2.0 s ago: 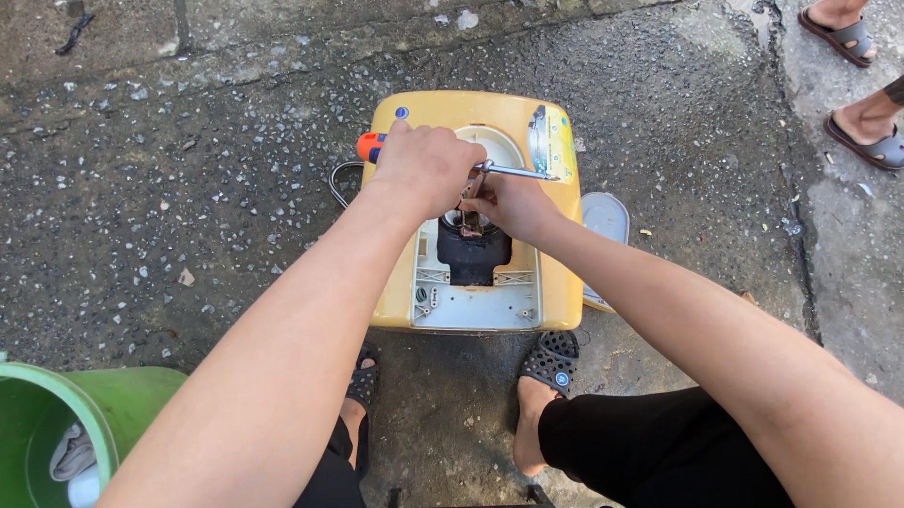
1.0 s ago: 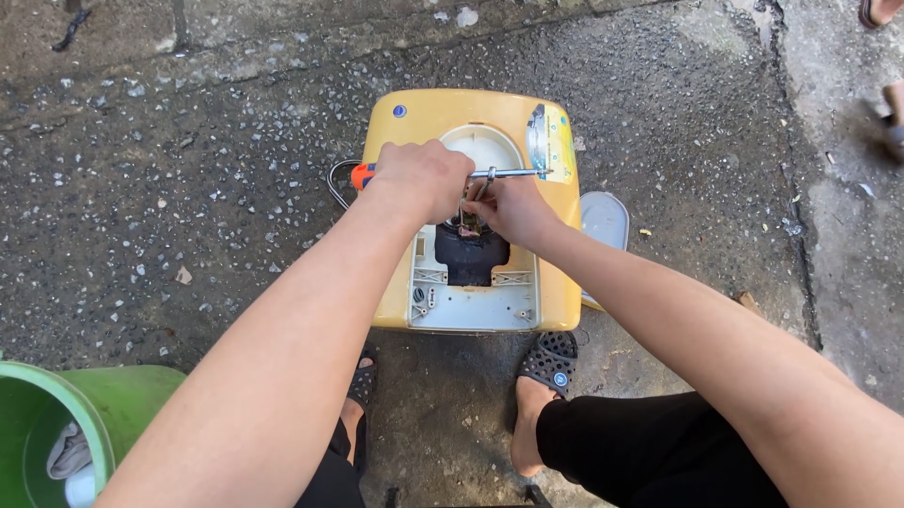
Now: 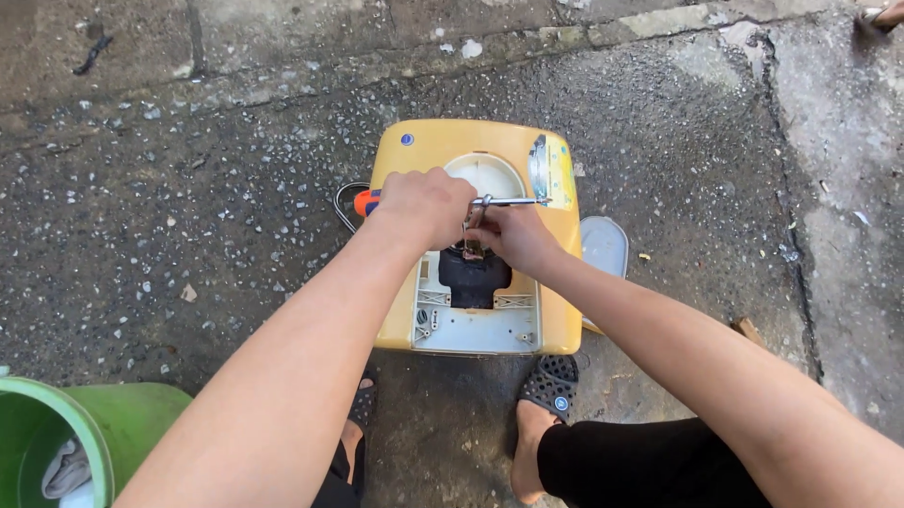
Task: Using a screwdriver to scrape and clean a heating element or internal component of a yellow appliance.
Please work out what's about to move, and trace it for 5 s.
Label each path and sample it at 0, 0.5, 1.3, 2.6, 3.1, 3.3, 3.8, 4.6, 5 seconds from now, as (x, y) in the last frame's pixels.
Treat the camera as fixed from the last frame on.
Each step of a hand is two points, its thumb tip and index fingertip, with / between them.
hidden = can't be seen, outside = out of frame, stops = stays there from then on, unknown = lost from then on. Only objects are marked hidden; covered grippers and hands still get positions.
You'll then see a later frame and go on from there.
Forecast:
screwdriver with blue and orange handle: (452, 202) (454, 202) (452, 205) (452, 207) (485, 245) (488, 245) (462, 206) (459, 209) (455, 215)
metal ring wrench: (479, 213) (484, 209) (485, 209) (489, 209) (494, 202) (493, 202) (486, 207) stops
left hand: (452, 220)/(450, 212) (455, 221)/(452, 214) (446, 223)/(449, 220) (442, 224)/(444, 223) (502, 250)/(486, 250) (514, 242)/(497, 249) (465, 219)/(462, 223) (459, 225)/(457, 229) (460, 224)/(455, 227)
right hand: (468, 233)/(478, 231) (473, 228)/(475, 226) (476, 228)/(477, 227) (482, 232)/(477, 228) (494, 227)/(501, 228) (499, 226)/(503, 229) (480, 227)/(477, 219) stops

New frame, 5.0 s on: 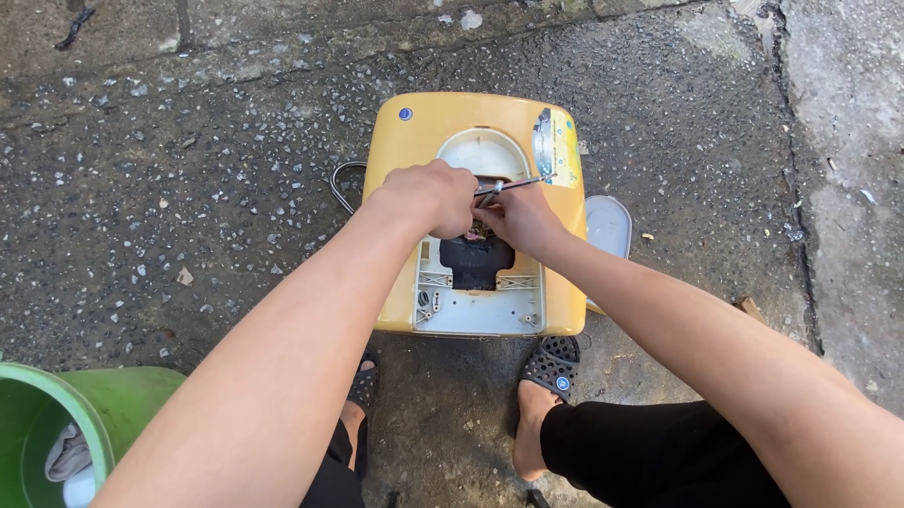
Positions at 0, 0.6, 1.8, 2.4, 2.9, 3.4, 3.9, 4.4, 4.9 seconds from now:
screwdriver with blue and orange handle: (455, 199) (490, 225) (459, 198) (485, 218) (466, 188) (455, 207) (487, 226) (462, 191) (454, 200)
left hand: (460, 208)/(455, 212) (513, 220)/(488, 218) (453, 210)/(452, 217) (504, 217)/(489, 220) (467, 200)/(462, 205) (462, 215)/(459, 222) (508, 214)/(484, 214) (464, 205)/(459, 207) (453, 216)/(451, 216)
right hand: (478, 210)/(478, 207) (492, 211)/(496, 210) (473, 210)/(476, 202) (491, 211)/(500, 213) (479, 208)/(488, 207) (473, 216)/(482, 209) (487, 221)/(497, 219) (472, 218)/(485, 214) (471, 220)/(483, 220)

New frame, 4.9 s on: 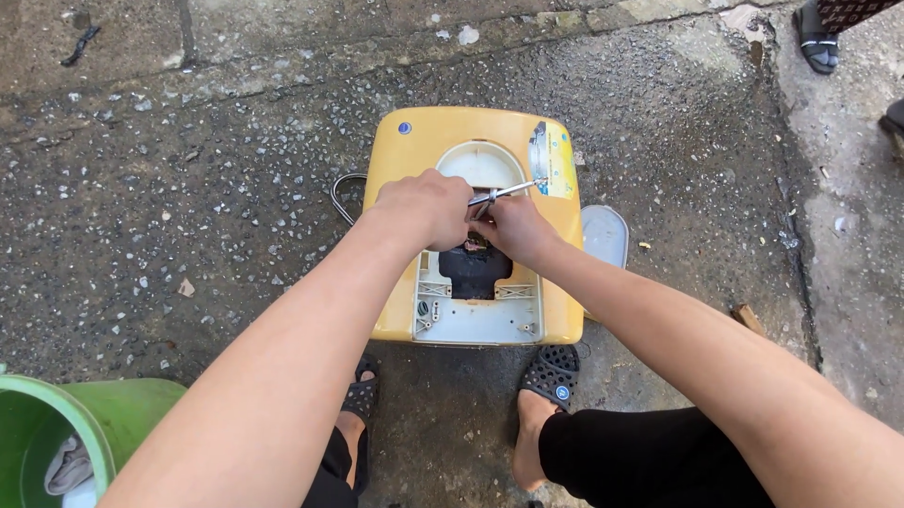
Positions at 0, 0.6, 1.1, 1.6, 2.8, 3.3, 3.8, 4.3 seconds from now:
screwdriver with blue and orange handle: (455, 206) (446, 213) (493, 237) (430, 191) (452, 170) (449, 169) (462, 165) (468, 164)
metal ring wrench: (484, 206) (488, 210) (493, 199) (429, 168) (451, 151) (450, 150) (464, 142) (471, 141)
left hand: (454, 222)/(452, 222) (449, 223)/(446, 223) (512, 223)/(499, 234) (452, 184)/(463, 182) (473, 155)/(489, 167) (468, 155)/(482, 166) (475, 137)/(496, 175) (477, 136)/(503, 177)
right hand: (472, 226)/(483, 226) (463, 227)/(474, 218) (476, 236)/(481, 233) (490, 230)/(484, 210) stops

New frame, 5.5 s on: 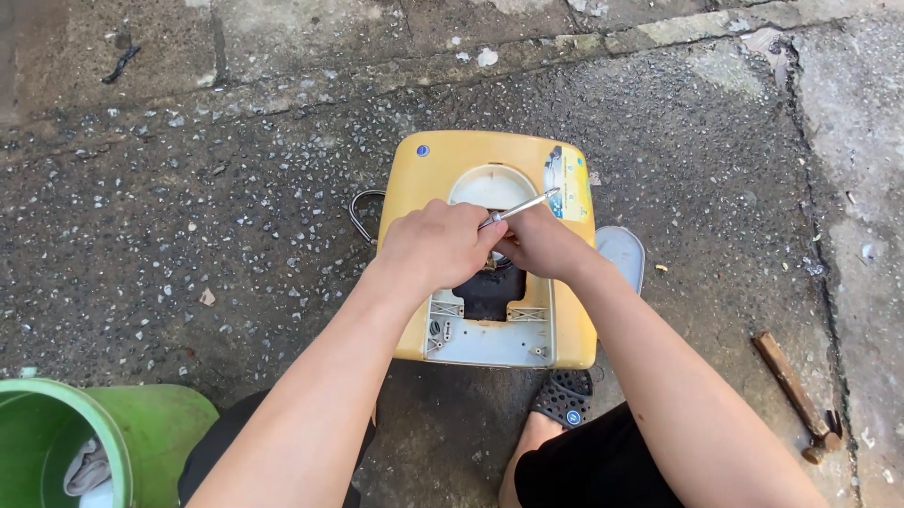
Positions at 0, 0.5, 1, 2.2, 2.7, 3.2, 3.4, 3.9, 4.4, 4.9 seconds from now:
screwdriver with blue and orange handle: (473, 230) (468, 223) (470, 222) (477, 228) (476, 227) (472, 251) (480, 265) (467, 232) (461, 228) (471, 235)
left hand: (491, 224)/(477, 245) (494, 220)/(485, 229) (489, 219)/(480, 232) (498, 222)/(488, 243) (500, 221)/(490, 235) (495, 224)/(481, 241) (491, 228)/(506, 266) (491, 219)/(478, 246) stops
right hand: (500, 233)/(485, 226) (494, 234)/(489, 234) (489, 241)/(495, 244) (491, 239)/(502, 249) (494, 242)/(499, 248) (492, 247)/(497, 252) (494, 249)/(499, 254) (493, 241)/(501, 244) stops

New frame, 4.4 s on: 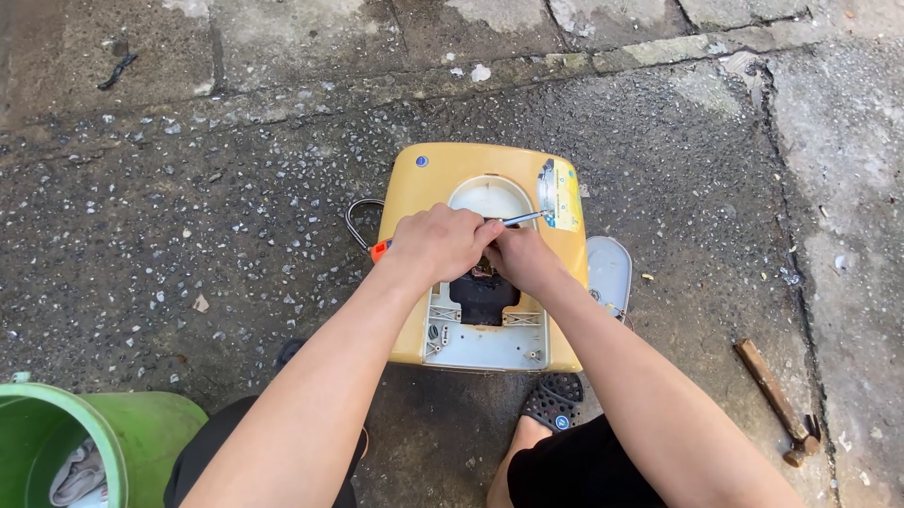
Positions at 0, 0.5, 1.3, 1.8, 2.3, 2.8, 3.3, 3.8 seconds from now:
screwdriver with blue and orange handle: (460, 233) (469, 241) (474, 231) (475, 228) (474, 231) (477, 252) (475, 234) (469, 237)
left hand: (493, 221)/(475, 241) (495, 222)/(477, 245) (491, 219)/(482, 237) (500, 219)/(494, 235) (495, 220)/(487, 238) (491, 219)/(484, 241) stops

